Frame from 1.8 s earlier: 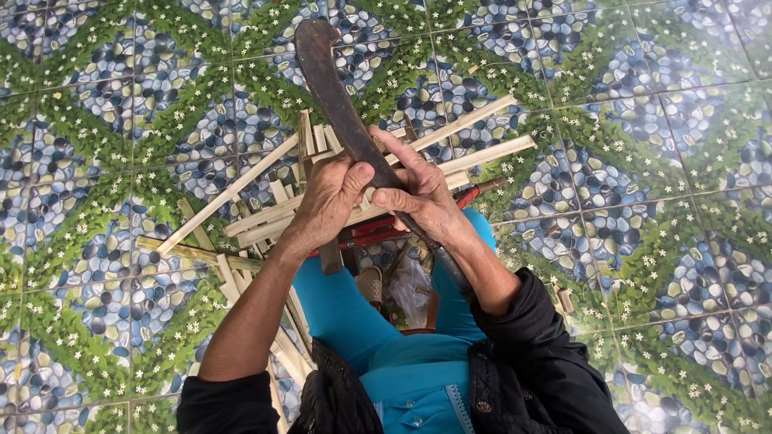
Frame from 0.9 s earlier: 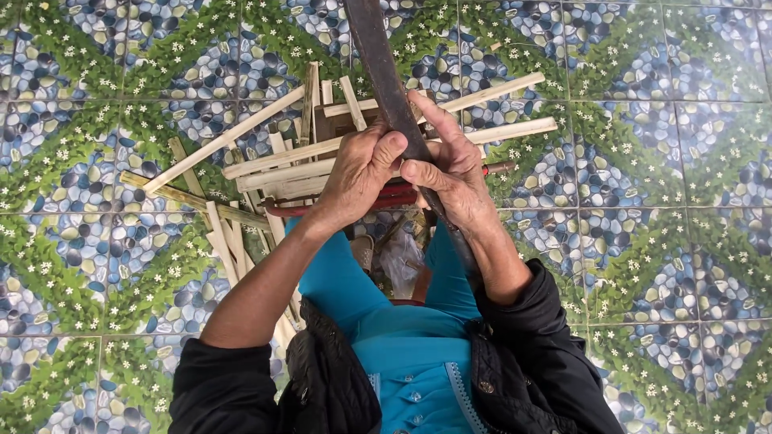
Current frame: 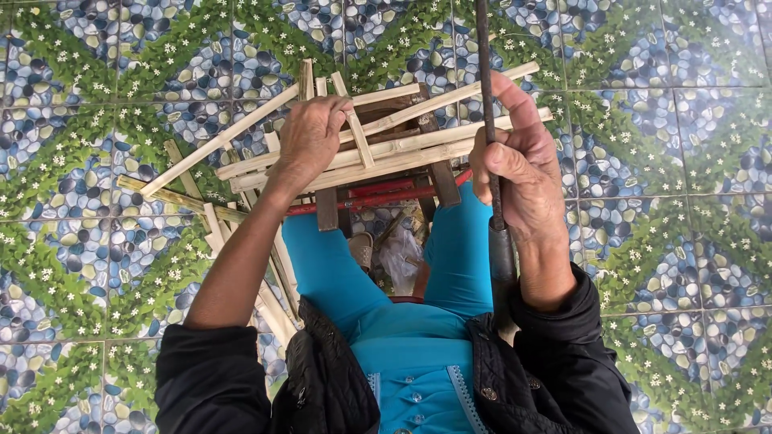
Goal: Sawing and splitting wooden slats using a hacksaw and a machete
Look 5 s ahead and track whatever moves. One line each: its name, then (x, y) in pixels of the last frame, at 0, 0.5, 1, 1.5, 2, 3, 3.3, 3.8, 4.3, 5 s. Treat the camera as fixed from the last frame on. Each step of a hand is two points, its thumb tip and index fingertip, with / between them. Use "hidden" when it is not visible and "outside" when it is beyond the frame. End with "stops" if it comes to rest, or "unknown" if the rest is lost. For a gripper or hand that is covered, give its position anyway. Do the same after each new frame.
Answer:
curved machete: (492, 163) (504, 157) (493, 165) (500, 169) (502, 176) (517, 189) (519, 194) (479, 189) (473, 188) (473, 195)
pair of short pale slats: (352, 113) (345, 102) (346, 103) (347, 115) (348, 111) (370, 247) (385, 205) hidden hidden hidden
left hand: (344, 109)/(349, 106) (398, 112)/(396, 88) (395, 119)/(401, 97) (346, 108)/(356, 107) (342, 121)/(346, 107) (374, 252)/(363, 261) (389, 200)/(381, 209) (402, 157)/(395, 159) (380, 181)/(375, 174) (382, 188)/(384, 174)
right hand: (490, 152)/(488, 79) (505, 146)/(497, 98) (496, 146)/(482, 121) (500, 157)/(488, 134) (505, 163)/(492, 141) (522, 170)/(502, 149) (525, 174)/(505, 152) (478, 174)/(464, 157) (471, 171)/(460, 155) (474, 179)/(461, 162)

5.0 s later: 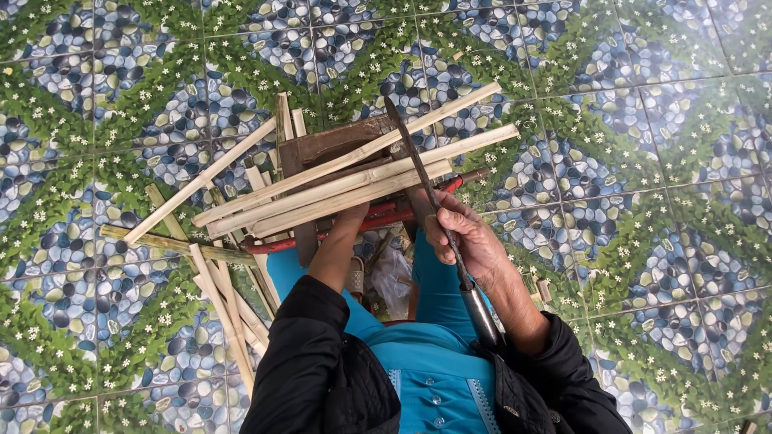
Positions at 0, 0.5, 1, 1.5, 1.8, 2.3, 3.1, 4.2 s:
curved machete: (444, 227) (451, 231) (459, 224) (419, 234) (408, 245) (452, 265) (466, 250) (462, 234)
short bamboo slat: hidden hidden (343, 227) (374, 200) (362, 193) (331, 165) hidden (269, 292)
left hand: (361, 220)/(361, 206) (377, 199)/(382, 186) (386, 232)/(386, 220) (409, 200)/(392, 199) (382, 195)/(375, 208) (342, 159)/(345, 178) (388, 205)/(363, 164) (332, 266)/(288, 242)
right hand: (442, 211)/(429, 195) (450, 215)/(437, 196) (458, 207)/(441, 184) (405, 236)/(413, 200) (383, 272)/(405, 209) (443, 291)/(442, 268) (457, 280)/(455, 263) (443, 263)/(447, 245)

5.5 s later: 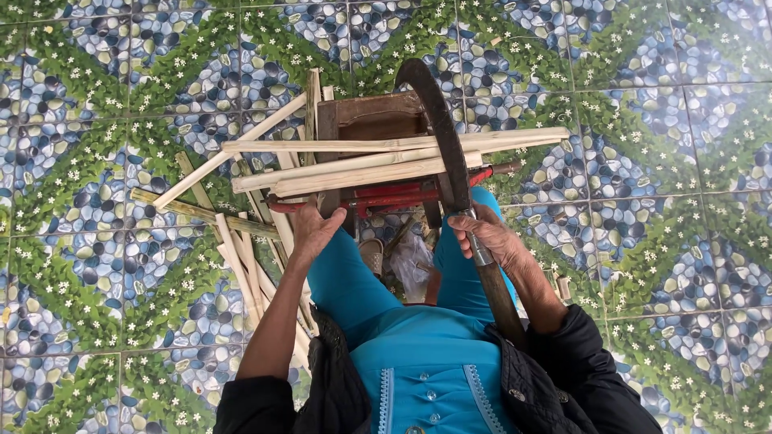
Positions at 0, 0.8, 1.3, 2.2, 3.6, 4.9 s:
curved machete: (461, 203) (481, 198) (483, 186) (472, 187) (465, 188) (461, 187)
short bamboo slat: hidden hidden (371, 116) (390, 99) stops
left hand: (341, 212)/(325, 204) (343, 207)/(322, 197) (400, 122)/(405, 101) (389, 111)/(392, 95) (384, 103)/(392, 93) (390, 93)/(397, 89)
right hand: (450, 219)/(451, 216) (467, 214)/(466, 207) (472, 216)/(472, 192) (463, 204)/(460, 193) (457, 203)/(456, 183) (452, 209)/(459, 176)

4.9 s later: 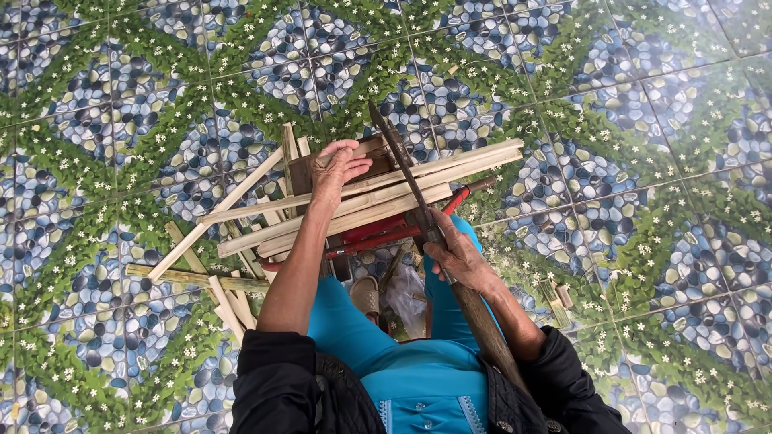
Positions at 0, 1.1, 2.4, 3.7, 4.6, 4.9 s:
curved machete: (432, 227) (474, 197) (387, 214) (379, 224) (383, 228) (382, 236)
short bamboo slat: (347, 152) (338, 238) (307, 203) (346, 201) (327, 217) (343, 223)
left hand: (350, 148)/(357, 142) (325, 257)/(340, 241) (324, 128)/(308, 123) (340, 195)/(351, 189) (359, 205)/(354, 207) (348, 211)/(354, 224)
right hand: (426, 250)/(429, 215) (455, 225)/(436, 200) (382, 235)/(393, 188) (358, 224)/(366, 158) (363, 233)/(365, 168) (360, 247)/(363, 172)

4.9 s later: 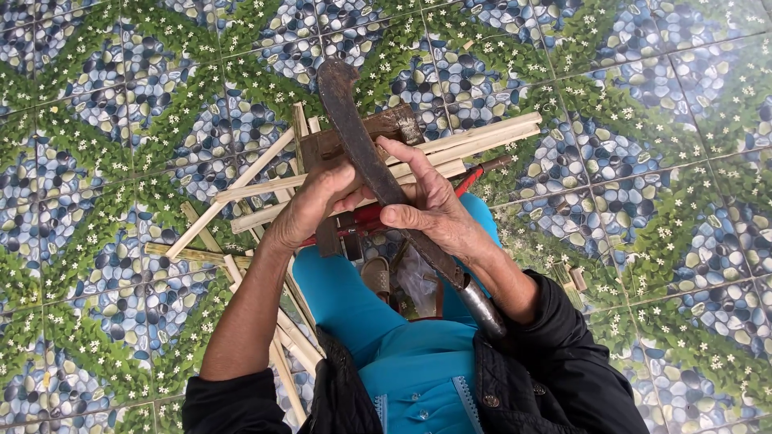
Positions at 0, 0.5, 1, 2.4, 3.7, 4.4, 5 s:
curved machete: (398, 205) (397, 210) (400, 221) (416, 230) (420, 241) stops
short bamboo slat: (358, 193) (363, 201) (367, 215) (383, 206) (389, 248) (392, 225) (398, 226)
left hand: (363, 180)/(369, 195) (353, 172)/(367, 208) (356, 179)/(363, 221) (385, 183)/(383, 219) (364, 202)/(413, 203) (397, 196)/(404, 198) (402, 209)/(408, 227)
right hand: (376, 216)/(379, 139) (366, 221)/(372, 144) (362, 236)/(368, 155) (395, 246)/(403, 164) (389, 267)/(398, 174) (394, 277)/(405, 176) (401, 267)/(404, 189)

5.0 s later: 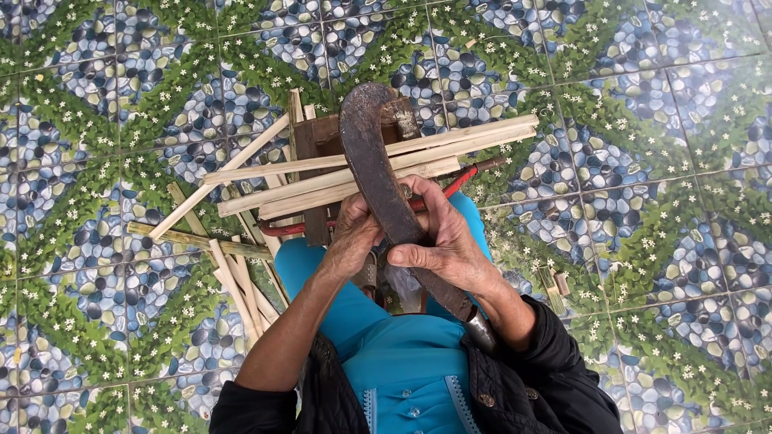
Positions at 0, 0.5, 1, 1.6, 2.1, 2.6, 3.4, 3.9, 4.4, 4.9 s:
curved machete: (407, 235) (402, 238) (404, 239) (396, 242) (399, 246) (392, 251) (394, 252) (382, 261) stops
short bamboo slat: (386, 219) (384, 226) (389, 230) (381, 227) (386, 240) (375, 240) (382, 246) (355, 258) (353, 269) (359, 263)
left hand: (391, 203)/(396, 222) (383, 216)/(398, 217) (403, 238)/(404, 229) (383, 232)/(388, 208) (397, 238)/(401, 221) (385, 249)/(391, 225) (409, 264)/(406, 233) (398, 266)/(374, 263) (390, 271)/(369, 279) (393, 262)/(362, 274)
right hand: (386, 261)/(395, 183) (379, 257)/(388, 187) (388, 257)/(395, 202) (376, 260)/(385, 194) (386, 266)/(399, 219) (367, 272)/(380, 198) (378, 268)/(386, 222) (358, 278)/(364, 227) (361, 283)/(366, 234) (358, 282)/(362, 233)

